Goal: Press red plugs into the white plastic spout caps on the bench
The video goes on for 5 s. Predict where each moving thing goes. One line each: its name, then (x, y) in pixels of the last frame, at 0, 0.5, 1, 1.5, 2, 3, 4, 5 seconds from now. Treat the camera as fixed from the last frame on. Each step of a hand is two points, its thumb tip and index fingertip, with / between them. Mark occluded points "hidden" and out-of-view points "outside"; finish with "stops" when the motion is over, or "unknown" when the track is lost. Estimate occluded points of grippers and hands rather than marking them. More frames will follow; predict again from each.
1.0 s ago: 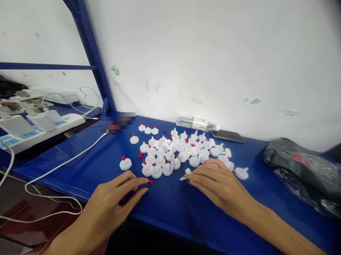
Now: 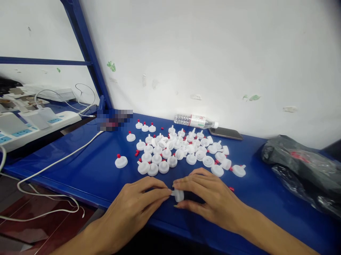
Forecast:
white spout cap: (178, 195) (174, 201) (104, 164) (114, 157) stops
white spout cap: (217, 170) (217, 170) (217, 170) (217, 170) (217, 170) (181, 204) (183, 209) (117, 175)
small red plug: (232, 189) (232, 189) (232, 189) (232, 189) hidden hidden (188, 202) (135, 174)
left hand: (164, 193)/(174, 194) (165, 198)/(174, 199) (106, 162)/(103, 161) (116, 152)/(114, 144) (142, 189)/(149, 184) (182, 211)/(190, 198) (180, 218)/(191, 188) (115, 166)/(114, 168)
right hand: (178, 207)/(174, 189) (175, 213)/(173, 189) (187, 186)/(179, 174) (240, 174)/(235, 163) (232, 180)/(229, 180) (205, 191)/(197, 184) (185, 204)/(180, 204) (191, 196)/(185, 195)

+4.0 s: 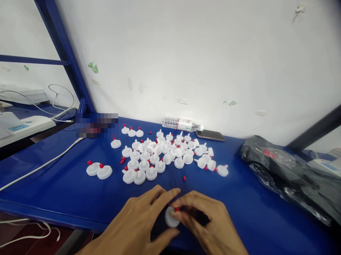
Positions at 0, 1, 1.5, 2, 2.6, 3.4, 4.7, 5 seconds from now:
white spout cap: (172, 217) (99, 188) (100, 182) stops
small red plug: (176, 209) (119, 186) (94, 176) stops
white spout cap: (129, 176) (129, 176) (129, 176) (131, 186) (162, 206) (168, 211) (91, 147) (102, 152)
small red plug: (184, 178) (184, 178) (183, 187) (182, 195) hidden hidden hidden (100, 146)
left hand: (169, 227)/(179, 194) (95, 178)/(95, 180) unknown
right hand: (173, 212)/(168, 213) (179, 203)/(173, 202) (182, 197)/(182, 175) (187, 200)/(177, 191) (185, 205)/(182, 207) (178, 212)/(170, 214) (182, 205)/(177, 194) (182, 206)/(175, 197)

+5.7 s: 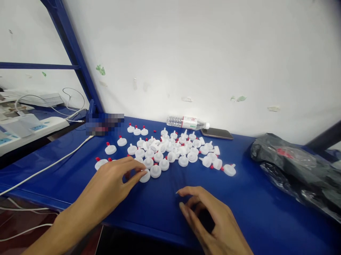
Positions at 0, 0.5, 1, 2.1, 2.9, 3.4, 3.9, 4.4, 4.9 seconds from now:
white spout cap: (145, 176) (178, 206) (178, 207) (178, 211) (181, 209) (178, 212) (120, 147) (120, 154) (121, 152)
left hand: (147, 173)/(148, 172) (153, 179)/(155, 170) (142, 173)/(145, 172) (157, 210)/(180, 207) (161, 210)/(180, 210) (173, 212)/(186, 210) (116, 142)/(119, 140) (121, 149)/(120, 152) (125, 148)/(124, 145)
right hand: (183, 205)/(177, 195) (175, 217)/(170, 197) (175, 217)/(170, 198) (176, 220)/(170, 206) (181, 218)/(171, 204) (175, 220)/(168, 206) (178, 211)/(172, 193) (180, 210)/(173, 198) (180, 211)/(172, 200)

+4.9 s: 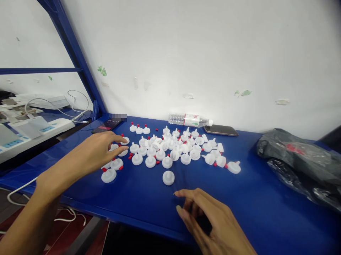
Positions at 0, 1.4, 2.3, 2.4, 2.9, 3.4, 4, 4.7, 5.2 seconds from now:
white spout cap: (168, 178) (171, 187) (172, 187) (172, 188) (172, 187) (171, 188) (157, 177) (132, 167) (132, 167)
small red plug: (121, 168) hidden hidden hidden hidden hidden (160, 169) (142, 165) (130, 162)
white spout cap: (137, 159) (137, 159) (137, 159) (137, 159) (137, 159) (137, 159) (137, 159) (137, 159) (161, 184)
right hand: (181, 209)/(174, 198) (174, 213)/(167, 195) (173, 218)/(164, 190) (173, 218)/(165, 191) (173, 217)/(164, 190) (173, 217)/(165, 192) (173, 219)/(166, 195) (174, 221)/(164, 196) (174, 219)/(172, 183)

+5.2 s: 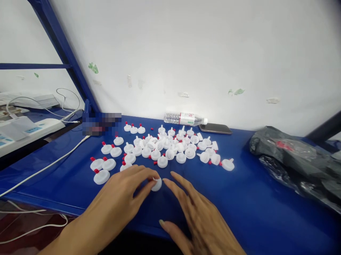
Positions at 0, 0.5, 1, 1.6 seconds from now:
white spout cap: (156, 184) (171, 208) (171, 207) (176, 206)
left hand: (155, 180)/(160, 179) (151, 168)/(158, 163) (157, 176)/(161, 177) (176, 202)/(186, 205)
right hand: (169, 220)/(167, 183) (171, 216)/(166, 195) (173, 214)/(166, 196) (173, 213)/(166, 191)

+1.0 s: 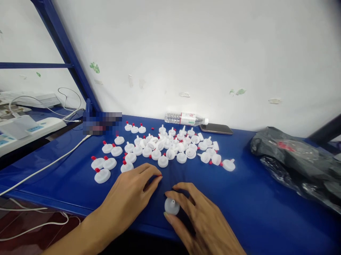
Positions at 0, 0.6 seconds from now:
left hand: (158, 175)/(162, 176) (176, 202)/(187, 205)

